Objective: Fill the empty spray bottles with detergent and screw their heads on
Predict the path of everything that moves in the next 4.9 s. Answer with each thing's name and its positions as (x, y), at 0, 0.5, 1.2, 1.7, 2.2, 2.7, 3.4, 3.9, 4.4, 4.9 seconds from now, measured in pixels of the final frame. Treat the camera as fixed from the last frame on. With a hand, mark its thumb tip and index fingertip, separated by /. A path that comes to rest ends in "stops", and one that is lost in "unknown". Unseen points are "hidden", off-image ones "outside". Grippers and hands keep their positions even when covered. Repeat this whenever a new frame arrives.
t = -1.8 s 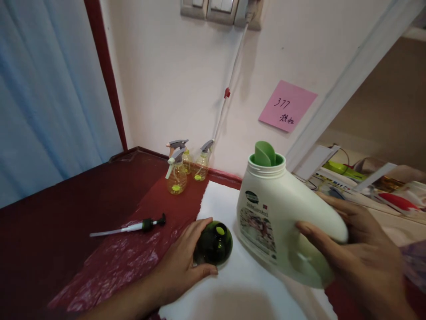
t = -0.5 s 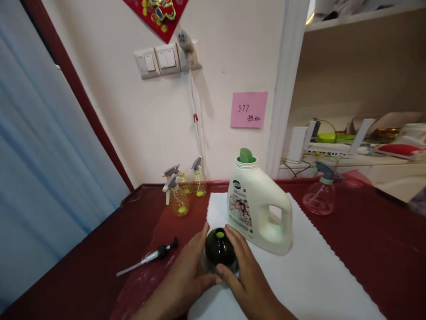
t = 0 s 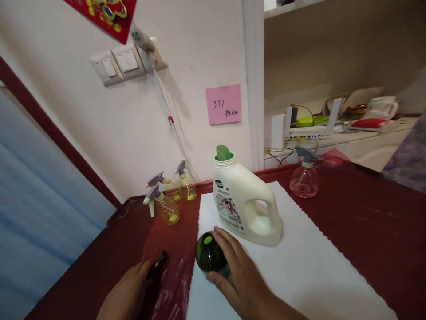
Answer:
black pump head with tube: (152, 269) (172, 255) (206, 231) (205, 231) (207, 231) (208, 232) (207, 233) (204, 235) stops
right hand: (214, 274)/(211, 235) (214, 275)/(211, 234) (212, 277)/(211, 233) (210, 277)/(210, 232) (211, 277)/(211, 232) (212, 277)/(211, 232) (212, 277)/(213, 231) (210, 279)/(215, 226) (211, 279)/(213, 229) (212, 280)/(212, 231)

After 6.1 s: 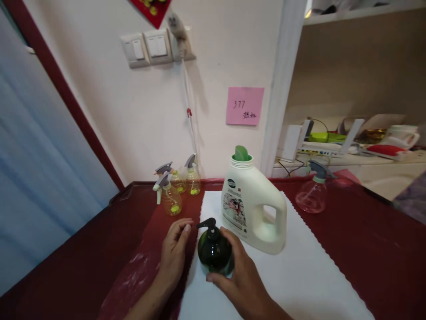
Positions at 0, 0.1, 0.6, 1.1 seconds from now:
dark green round bottle: (214, 251) (216, 252) (229, 263) (370, 235)
black pump head with tube: (212, 231) (215, 234) (241, 225) (411, 203)
right hand: (213, 277)/(220, 232) (215, 275)/(222, 233) (231, 294)/(241, 231) (360, 240)/(408, 214)

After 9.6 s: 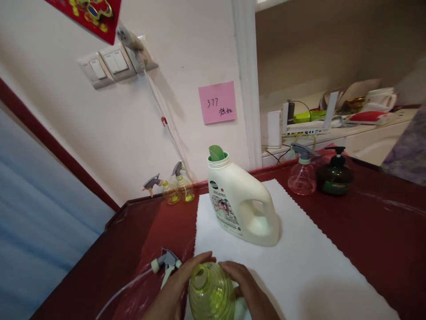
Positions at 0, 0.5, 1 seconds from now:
yellow translucent spray bottle: (212, 293) (216, 285) (207, 280)
left hand: outside/(207, 256) (222, 319)/(210, 255) (215, 304)/(204, 251)

